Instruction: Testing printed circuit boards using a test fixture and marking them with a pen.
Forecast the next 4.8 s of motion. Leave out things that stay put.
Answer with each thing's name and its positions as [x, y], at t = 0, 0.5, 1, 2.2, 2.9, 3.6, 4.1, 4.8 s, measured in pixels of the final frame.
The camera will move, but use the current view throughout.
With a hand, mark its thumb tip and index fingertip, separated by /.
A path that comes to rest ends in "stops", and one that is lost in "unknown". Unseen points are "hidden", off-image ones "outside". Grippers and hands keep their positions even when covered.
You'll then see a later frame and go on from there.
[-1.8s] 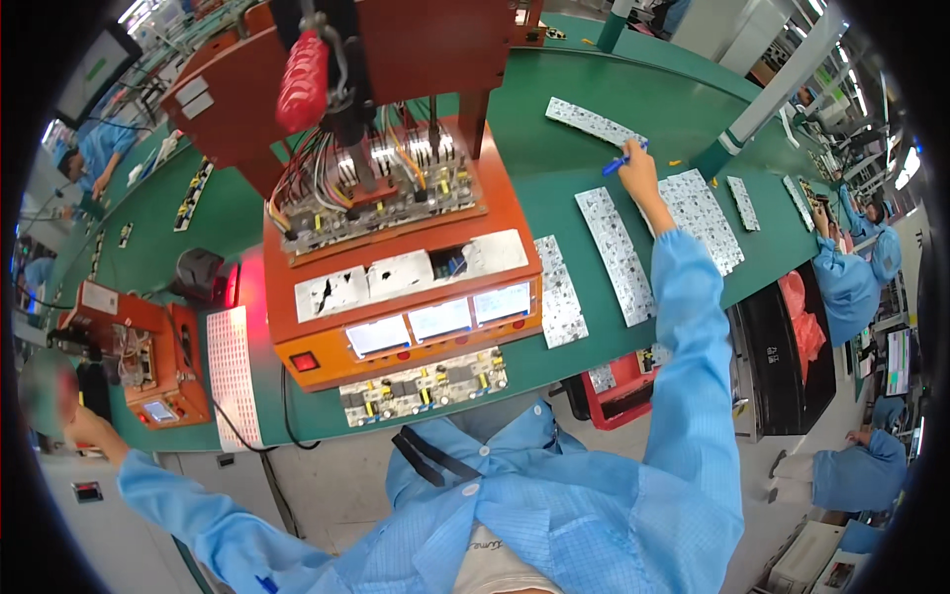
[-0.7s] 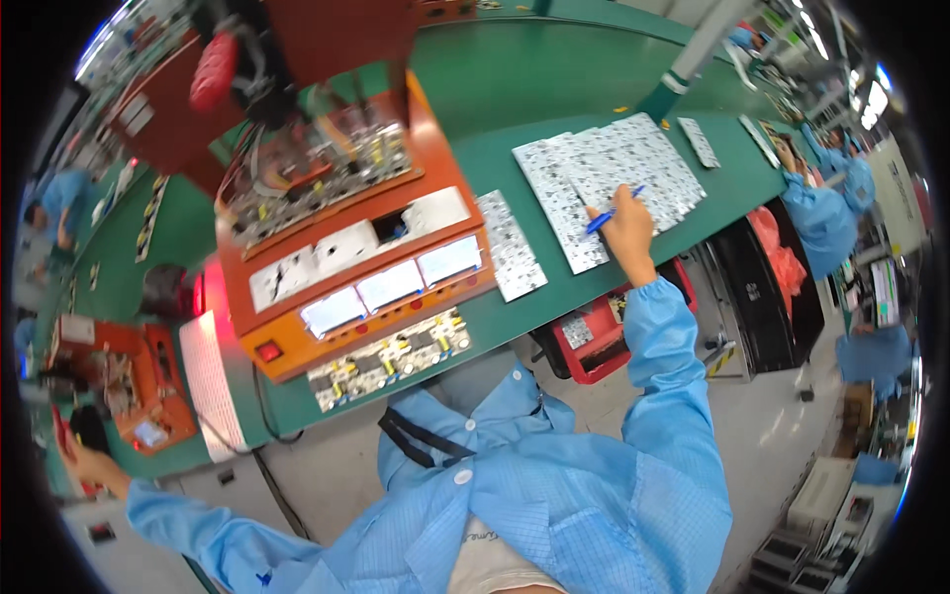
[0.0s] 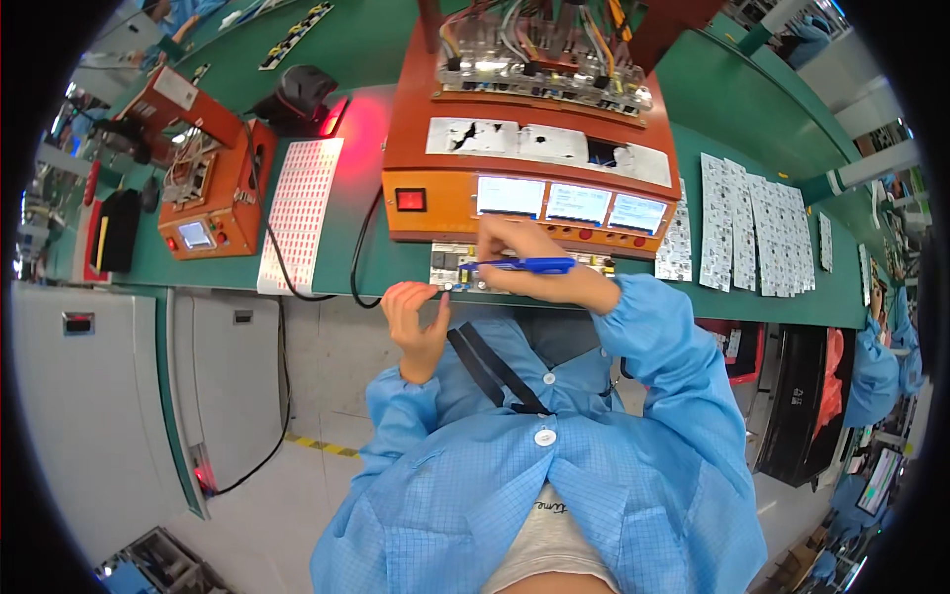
blue pen: [527, 266] [473, 268] [552, 265] [685, 288] [685, 328] [673, 324] stops
long circuit board: [520, 269] [520, 269] [520, 269] [522, 280] [333, 174] [345, 155] [358, 126] [370, 88]
left hand: [441, 294]/[433, 288] [444, 305]/[438, 305] [442, 306]/[437, 305] [443, 312]/[439, 269] [347, 244]/[309, 249] [352, 215]/[316, 218] [359, 188]/[327, 190] [377, 136]/[342, 133]
right hand: [484, 270]/[494, 260] [441, 282]/[454, 269] [510, 275]/[527, 271] [657, 272]/[661, 279] [675, 300]/[672, 310] [669, 288]/[667, 299] stops

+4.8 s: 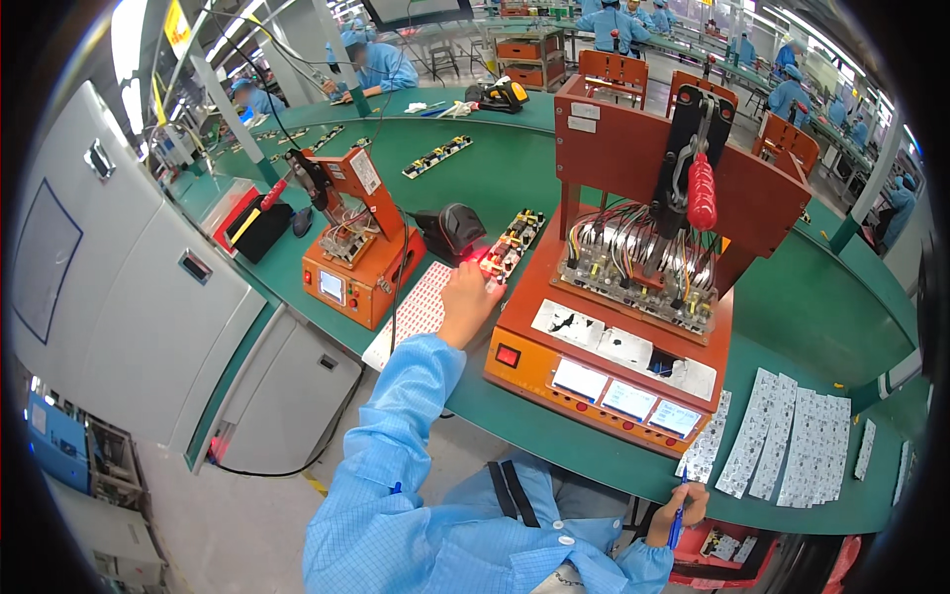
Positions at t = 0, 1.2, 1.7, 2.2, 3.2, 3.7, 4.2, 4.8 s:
blue pen: [678, 514] [687, 496] [700, 433] [694, 370] [623, 515] [735, 465] [720, 522] [687, 441]
long circuit board: [509, 248] hidden hidden [506, 174] stops
long circuit board: hidden hidden [644, 295] [644, 295] [572, 444] stops
long circuit board: [747, 432] [747, 432] [747, 432] [747, 432] [747, 432] [751, 427] [648, 459] [641, 366]
left hand: [502, 286]/[477, 273] [699, 212]/[718, 168] outside/[717, 22] [537, 223]/[531, 219] [506, 449]/[499, 429] [534, 447]/[530, 418] [598, 464]/[621, 466] [588, 379]/[594, 325]
right hand: [687, 486]/[683, 495] [700, 464]/[696, 456] [702, 416]/[708, 396] [699, 350]/[707, 343] [623, 507]/[634, 508] [734, 457]/[752, 461] [693, 521]/[698, 512] [681, 415]/[710, 390]

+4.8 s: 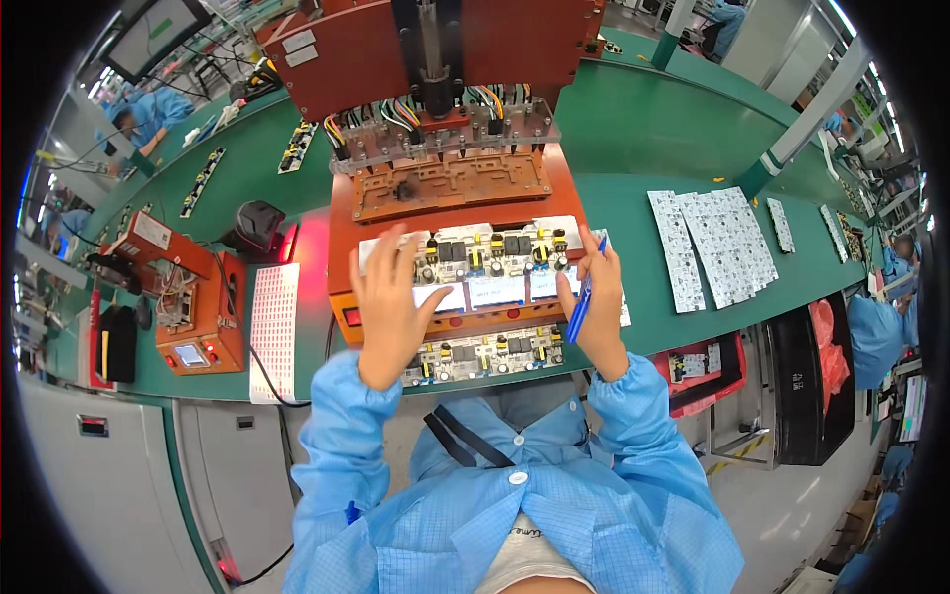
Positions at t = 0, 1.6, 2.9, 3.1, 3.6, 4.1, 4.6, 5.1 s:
blue pen: [583, 297] outside [439, 368] [467, 346] [500, 364] [571, 355] [620, 344] [659, 363]
long circuit board: [482, 355] [482, 355] [482, 355] [482, 355] [482, 355] [471, 358] [478, 367] [333, 309]
large test fixture's red-handled clamp lever: hidden outside [430, 40] stops
small test fixture's red-handled clamp lever: hidden [96, 304] [86, 233] [86, 222] stops
left hand: [447, 293]/[419, 239] [96, 309]/[99, 312] [379, 388]/[378, 381] [372, 388]/[372, 382] [392, 386]/[391, 379] [430, 390]/[418, 350] [417, 403]/[409, 373] [347, 386]/[311, 384]
right hand: [563, 276]/[577, 237] outside [412, 382]/[421, 367] [430, 370]/[443, 360] [472, 370]/[479, 361] [537, 362]/[547, 358] [588, 336]/[595, 341] [646, 333]/[651, 343]

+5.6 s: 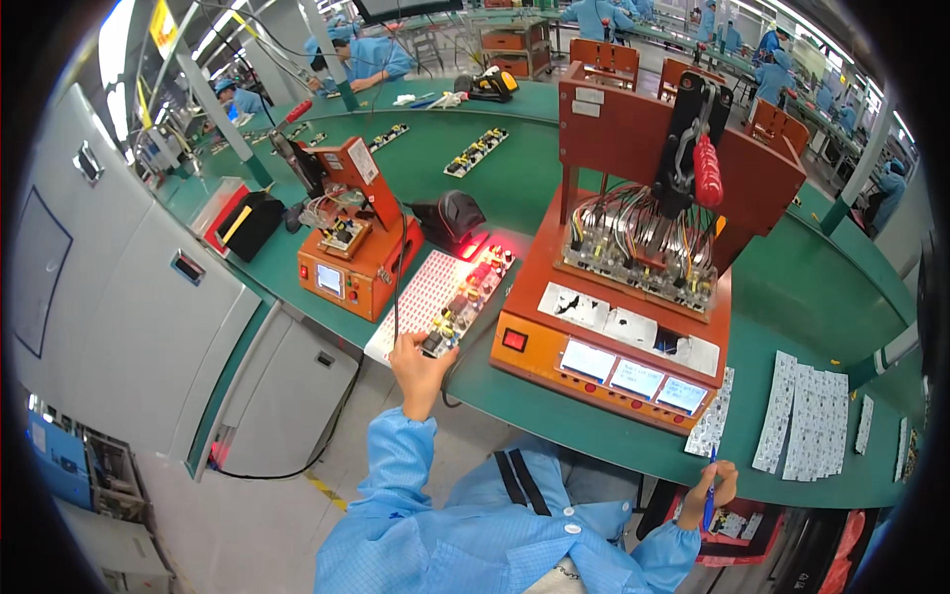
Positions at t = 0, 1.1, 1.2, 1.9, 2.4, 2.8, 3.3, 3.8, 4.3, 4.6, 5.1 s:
long circuit board: [468, 301] [498, 251] [499, 250] [516, 235] [535, 184] [542, 179] [551, 167] [510, 198] [506, 238] [506, 237] [513, 232]
left hand: [451, 349]/[422, 339] [483, 295]/[457, 282] [486, 290]/[459, 278] [502, 271]/[482, 257] [541, 172]/[522, 164] [545, 199]/[524, 188] [547, 157]/[538, 170] [482, 246]/[482, 253] [494, 281]/[471, 265] [493, 281]/[474, 270] [504, 269]/[480, 256]

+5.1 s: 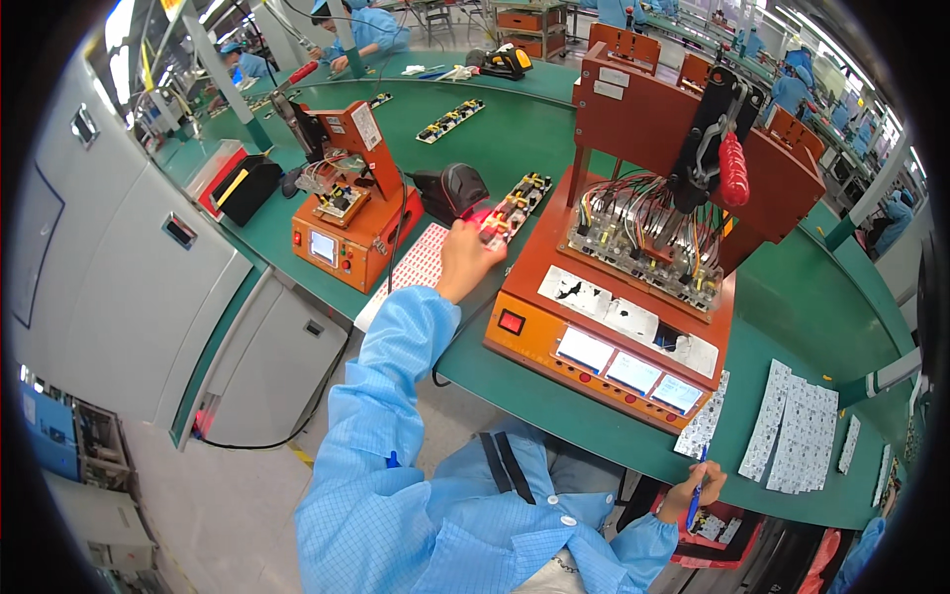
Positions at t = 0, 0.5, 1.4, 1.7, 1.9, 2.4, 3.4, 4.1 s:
left hand: [502, 248]/[478, 233] [491, 237]/[476, 246] [475, 234]/[462, 230] [480, 236]/[466, 231] [480, 235]/[466, 232] [489, 249]/[466, 235] [494, 254]/[468, 237] [496, 259]/[473, 239]

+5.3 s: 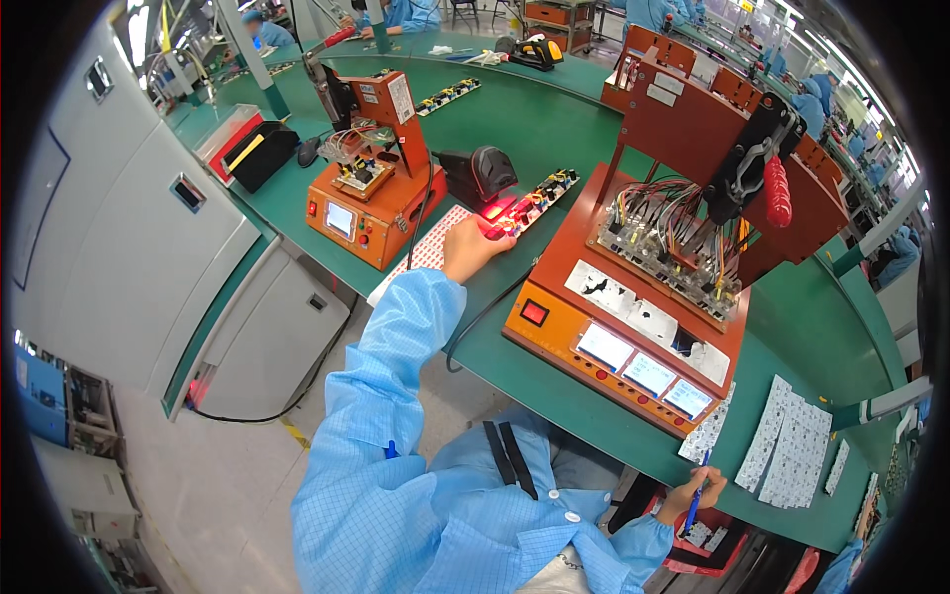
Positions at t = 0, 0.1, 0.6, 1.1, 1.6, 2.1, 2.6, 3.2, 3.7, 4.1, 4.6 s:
blue pen: [696, 497] [696, 498] [695, 498] [696, 498] [693, 497] [693, 499] [694, 498] [693, 498] [692, 499] [689, 507] [805, 375]
long circuit board: [533, 205] [532, 205] [540, 200] [544, 200] [529, 197] [515, 210] [496, 243] [483, 243] [583, 169] [605, 173] [678, 223]
left hand: [511, 241]/[486, 232] [511, 238]/[486, 232] [516, 231]/[490, 225] [517, 229]/[493, 227] [501, 235]/[478, 231] [481, 251]/[459, 244] [456, 287]/[434, 275] [439, 282]/[423, 279] [556, 176]/[555, 187] [586, 157]/[585, 158] [569, 313]/[575, 291]
right hand: [708, 469]/[703, 472] [709, 468]/[703, 473] [708, 469]/[702, 473] [708, 470]/[703, 472] [706, 472]/[701, 475] [707, 471]/[701, 476] [707, 470]/[700, 477] [703, 470]/[700, 477] [705, 473]/[697, 481] [702, 479]/[699, 482] [787, 310]/[812, 316]

